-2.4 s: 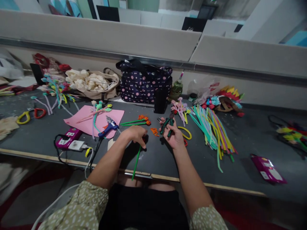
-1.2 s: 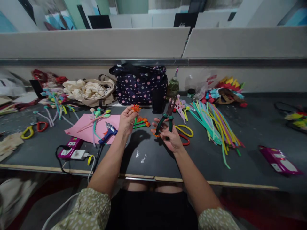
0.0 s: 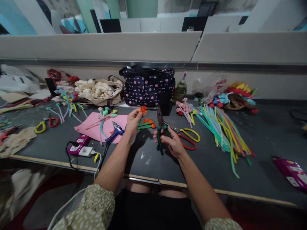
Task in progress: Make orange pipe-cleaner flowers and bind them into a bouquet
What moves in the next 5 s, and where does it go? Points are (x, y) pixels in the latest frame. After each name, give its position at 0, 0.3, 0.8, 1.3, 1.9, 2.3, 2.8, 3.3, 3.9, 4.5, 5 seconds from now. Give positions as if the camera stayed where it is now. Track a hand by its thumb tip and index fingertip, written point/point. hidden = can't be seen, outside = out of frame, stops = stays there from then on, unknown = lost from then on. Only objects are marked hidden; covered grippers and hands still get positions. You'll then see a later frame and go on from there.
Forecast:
green-handled pliers: (161, 128) (156, 132) (156, 133) (156, 133) (156, 132) (157, 132) (157, 131) (157, 131) (155, 133) (156, 132) (157, 133)
right hand: (162, 136)/(162, 133) (160, 142)/(159, 139) (160, 141)/(158, 140) (159, 141)/(159, 140) (159, 141)/(158, 139) (159, 141)/(159, 139) (159, 140)/(159, 139) (159, 139)/(159, 138) (159, 143)/(158, 140) (160, 143)/(159, 140) (162, 143)/(160, 141)

